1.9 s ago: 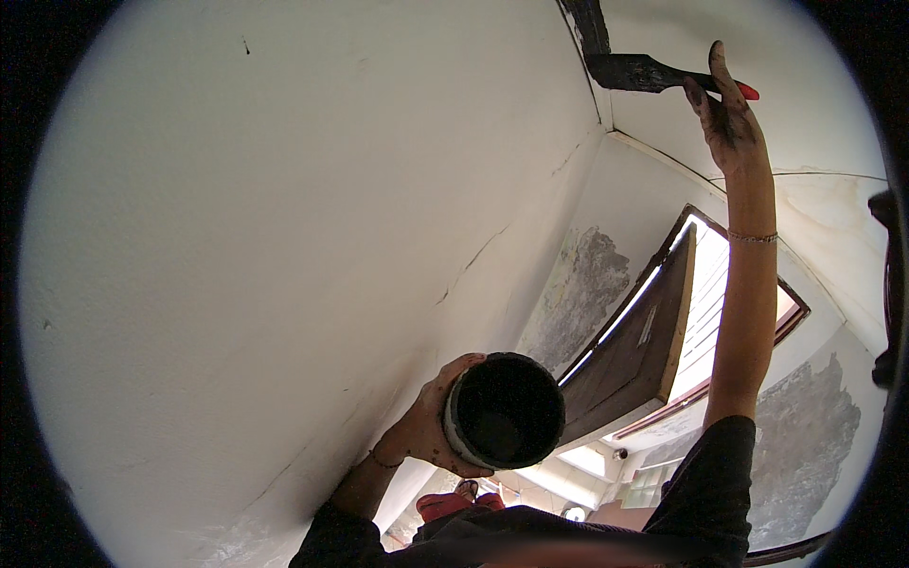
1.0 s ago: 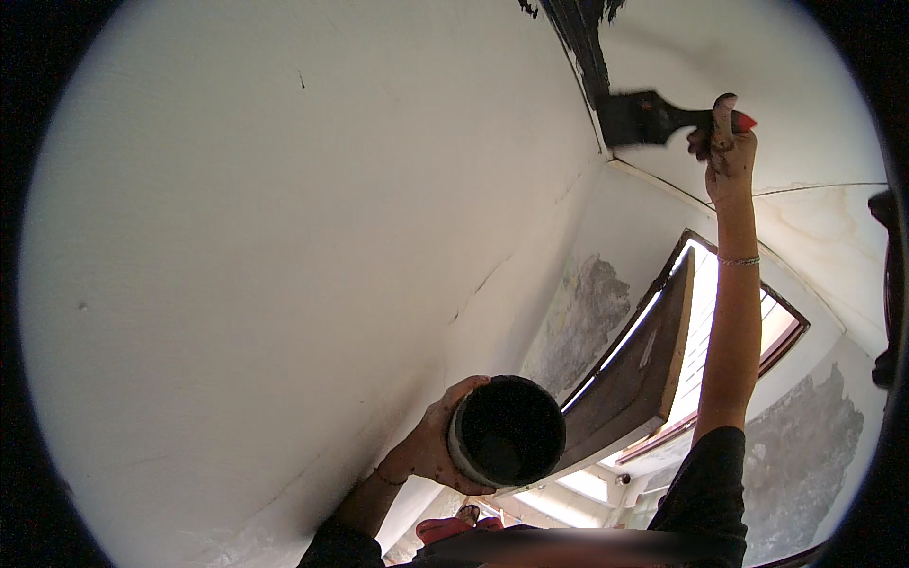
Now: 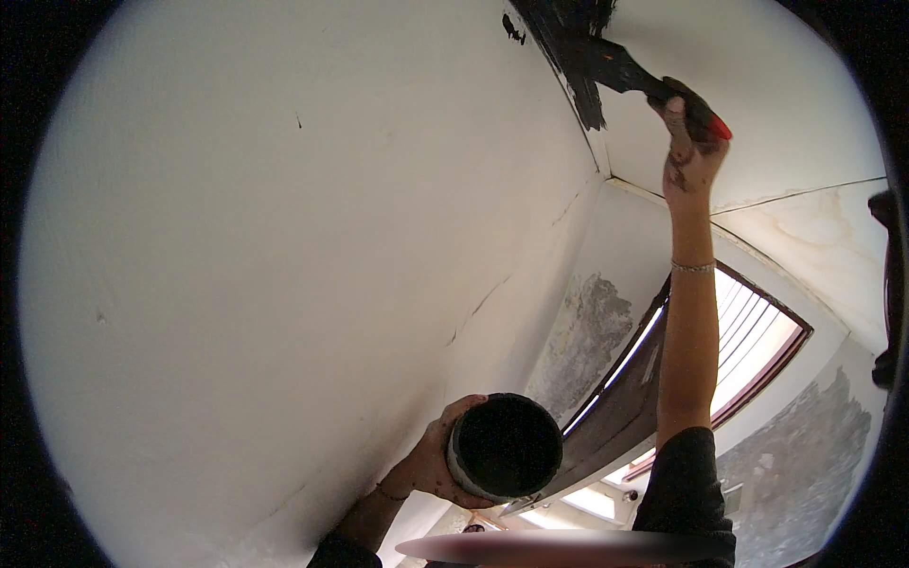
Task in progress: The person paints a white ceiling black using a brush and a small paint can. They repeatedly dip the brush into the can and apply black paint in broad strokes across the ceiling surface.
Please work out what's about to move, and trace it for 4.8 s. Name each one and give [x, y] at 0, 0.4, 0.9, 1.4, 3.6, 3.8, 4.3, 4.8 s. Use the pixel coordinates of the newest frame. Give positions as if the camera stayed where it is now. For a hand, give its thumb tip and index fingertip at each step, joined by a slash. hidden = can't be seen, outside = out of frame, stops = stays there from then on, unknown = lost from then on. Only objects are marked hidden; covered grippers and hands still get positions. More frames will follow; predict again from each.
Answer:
black paintbrush with red tip: [639, 80] [615, 77] [614, 98] [617, 115] [619, 149] [631, 123] [612, 122] [587, 34]
left hand: [486, 504]/[483, 398] [482, 502]/[482, 398] [482, 502]/[482, 399] [481, 499]/[483, 395] [473, 519]/[479, 402] [466, 530]/[479, 398] [467, 532]/[478, 403] [477, 498]/[480, 391]
right hand: [668, 100]/[665, 85] [633, 90]/[635, 86] [633, 108]/[635, 104] [628, 120]/[632, 119] [624, 145]/[632, 145] [639, 140]/[650, 136] [619, 137]/[629, 130] [599, 48]/[603, 33]

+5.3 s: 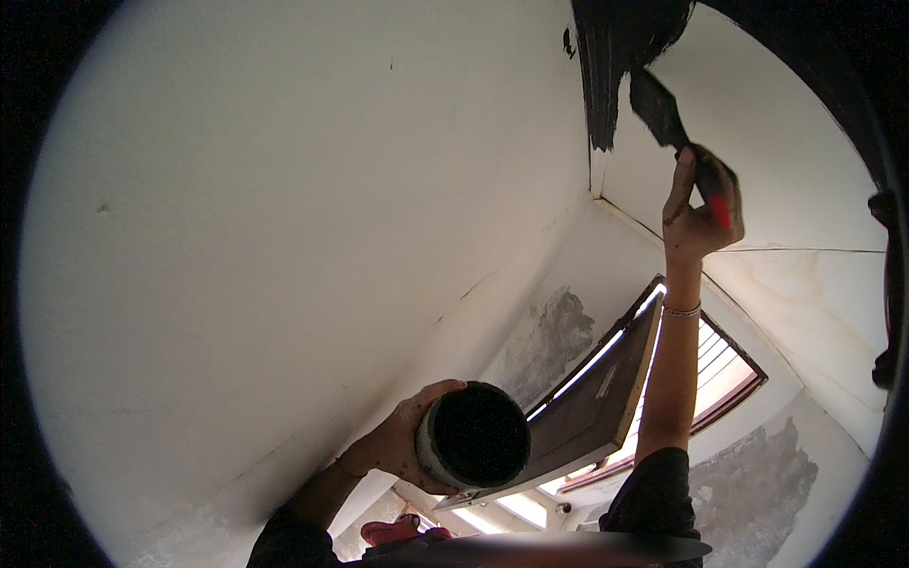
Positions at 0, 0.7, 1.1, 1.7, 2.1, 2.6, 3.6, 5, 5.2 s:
black paintbrush with red tip: [676, 138] [558, 452] [541, 474] [614, 476] [602, 476] [572, 476] [643, 467] [608, 487] [609, 499]
small can of black paint: [473, 436] [496, 431] [516, 473] [546, 471] [544, 471] [551, 480] [564, 470] [543, 472] [542, 476]
left hand: [449, 491]/[462, 384] [489, 477]/[474, 400] [502, 511]/[512, 447] [535, 508]/[537, 441] [534, 509]/[538, 441] [535, 521]/[551, 452] [556, 515]/[553, 438] [534, 516]/[527, 442] [532, 510]/[530, 445]
right hand: [684, 148]/[701, 146] [563, 454]/[579, 448] [536, 478]/[548, 469] [626, 475]/[640, 470] [611, 476]/[628, 467] [566, 480]/[575, 465] [678, 463]/[683, 460] [611, 493]/[622, 488] [610, 496]/[620, 491]

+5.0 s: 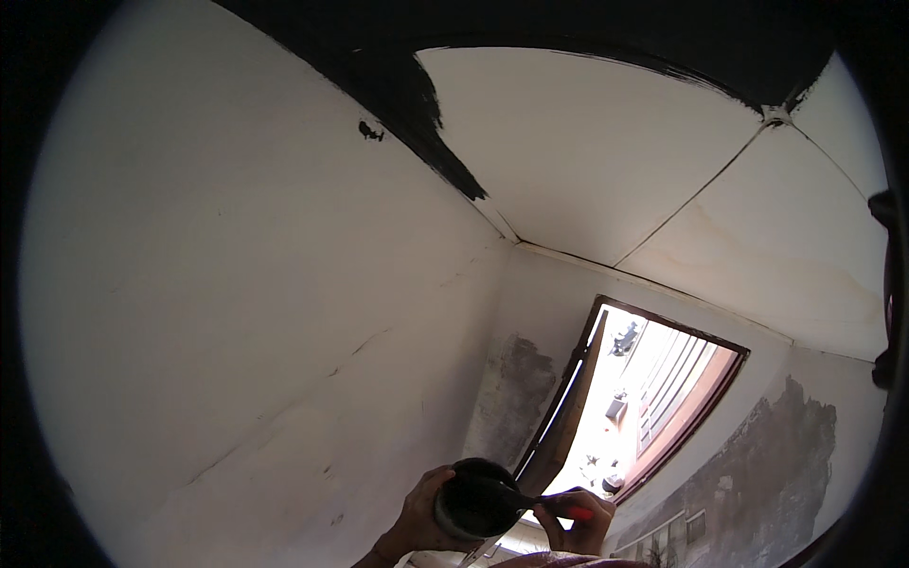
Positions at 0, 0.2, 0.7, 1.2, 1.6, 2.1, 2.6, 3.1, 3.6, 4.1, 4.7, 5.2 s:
black paintbrush with red tip: [528, 501] [529, 513] [532, 504] [529, 506] [529, 506] [532, 508] [536, 509] [541, 511] [552, 510] [596, 470] [813, 314] [839, 275]
small can of black paint: [476, 500] [477, 503] [479, 504] [478, 506] [478, 509] [480, 508] [484, 508] [489, 503] [499, 504] [494, 495] [501, 493] [487, 495]
left hand: [479, 543]/[452, 473] [479, 538]/[454, 474] [485, 542]/[464, 473] [483, 541]/[464, 477] [480, 543]/[466, 479] [465, 514]/[468, 481] [478, 530]/[477, 478] [488, 544]/[472, 474] [501, 542]/[486, 473] [498, 538]/[473, 462] [498, 539]/[478, 459] [487, 536]/[465, 463]
right hand: [535, 507]/[543, 501] [530, 509]/[539, 504] [529, 509]/[544, 507] [526, 513]/[543, 504] [523, 506]/[535, 505] [530, 503]/[540, 504] [535, 506]/[544, 505] [559, 506]/[572, 502] [572, 498]/[584, 495] [634, 490]/[629, 486] [793, 358]/[806, 386] [818, 293]/[824, 341]

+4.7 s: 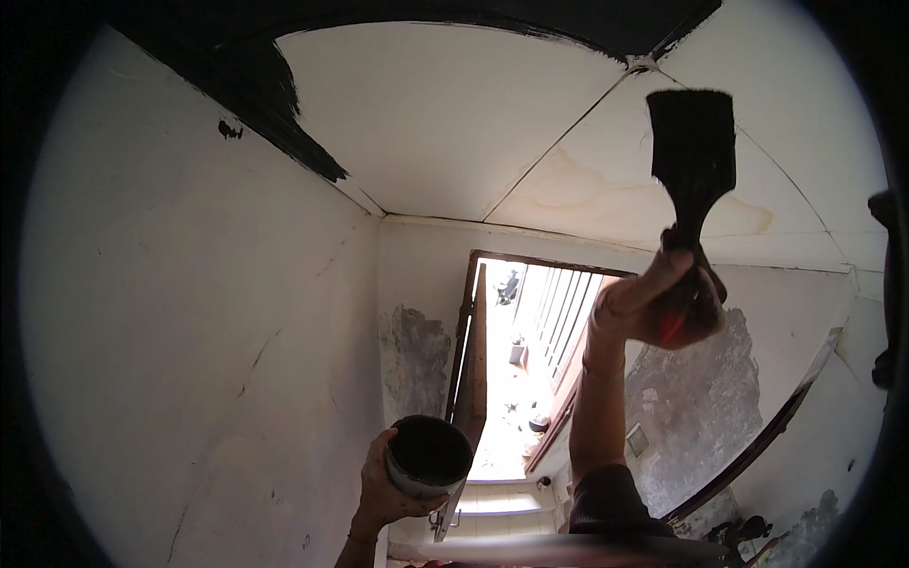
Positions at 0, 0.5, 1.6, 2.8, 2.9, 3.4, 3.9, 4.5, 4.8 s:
black paintbrush with red tip: [692, 207] [713, 164] [678, 171] [675, 166] [655, 166] [616, 152] [689, 158] [721, 192] [682, 175]
small can of black paint: [428, 456] [416, 462] [422, 462] [418, 466] [417, 466] [413, 469] [424, 467] [421, 469] [415, 471]
left hand: [445, 501]/[392, 429] [434, 502]/[381, 437] [439, 506]/[387, 436] [436, 509]/[381, 443] [435, 508]/[380, 443] [432, 511]/[377, 443] [441, 513]/[390, 440] [439, 514]/[387, 441] [434, 513]/[382, 444]
right hand: [679, 251]/[702, 277] [691, 183]/[710, 228] [644, 196]/[667, 218] [664, 185]/[676, 220] [655, 181]/[665, 218] [614, 204]/[628, 216] [685, 209]/[688, 207] [712, 223]/[721, 243] [662, 207]/[676, 223]

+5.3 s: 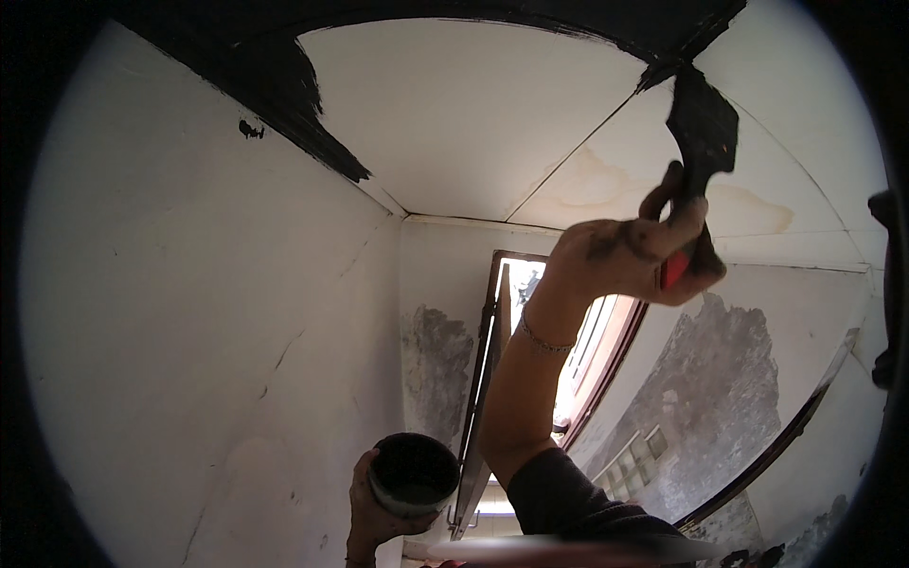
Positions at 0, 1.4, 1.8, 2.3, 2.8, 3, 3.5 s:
black paintbrush with red tip: [696, 170] [723, 155] [691, 157] [666, 137] [631, 132] [636, 134] [771, 175]
small can of black paint: [412, 474] [449, 470] [432, 471] [433, 472] [435, 473] [431, 475] [440, 472]
left hand: [433, 517]/[377, 451] [459, 518]/[416, 440] [447, 516]/[399, 444] [449, 516]/[398, 443] [452, 518]/[399, 445] [450, 518]/[394, 447] [456, 518]/[406, 442]
right hand: [641, 216]/[696, 188] [723, 193]/[728, 202] [681, 199]/[681, 201] [654, 178]/[665, 175] [636, 171]/[664, 196] [645, 181]/[672, 204] [765, 211]/[762, 239]

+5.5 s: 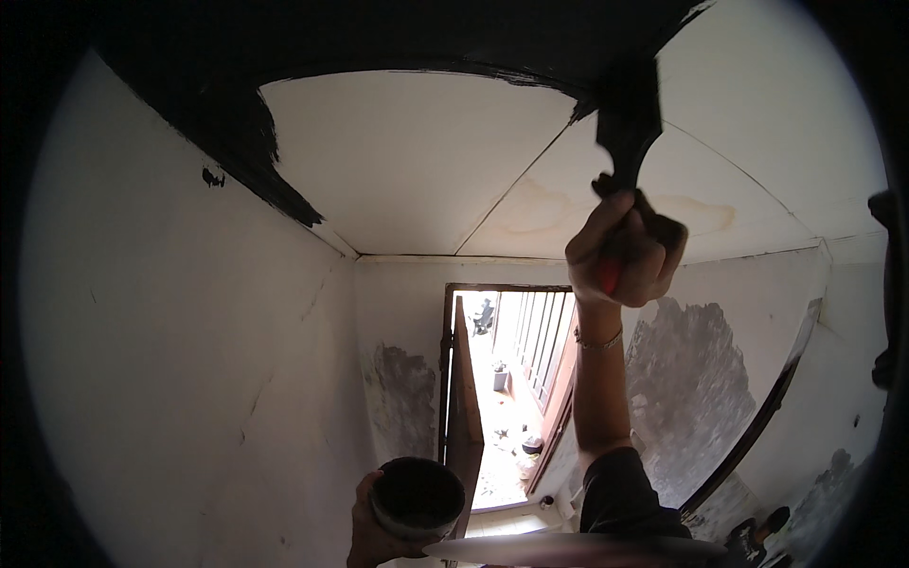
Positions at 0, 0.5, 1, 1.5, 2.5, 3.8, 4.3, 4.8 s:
black paintbrush with red tip: [626, 162] [768, 94] [605, 180] [450, 146] [565, 211] [568, 189] [600, 183] [568, 196]
right hand: [621, 186]/[628, 215] [751, 122]/[758, 155] [597, 218]/[604, 228] [466, 192]/[446, 192] [562, 231]/[566, 249] [558, 209]/[564, 232] [598, 200]/[603, 232] [560, 215]/[564, 237]

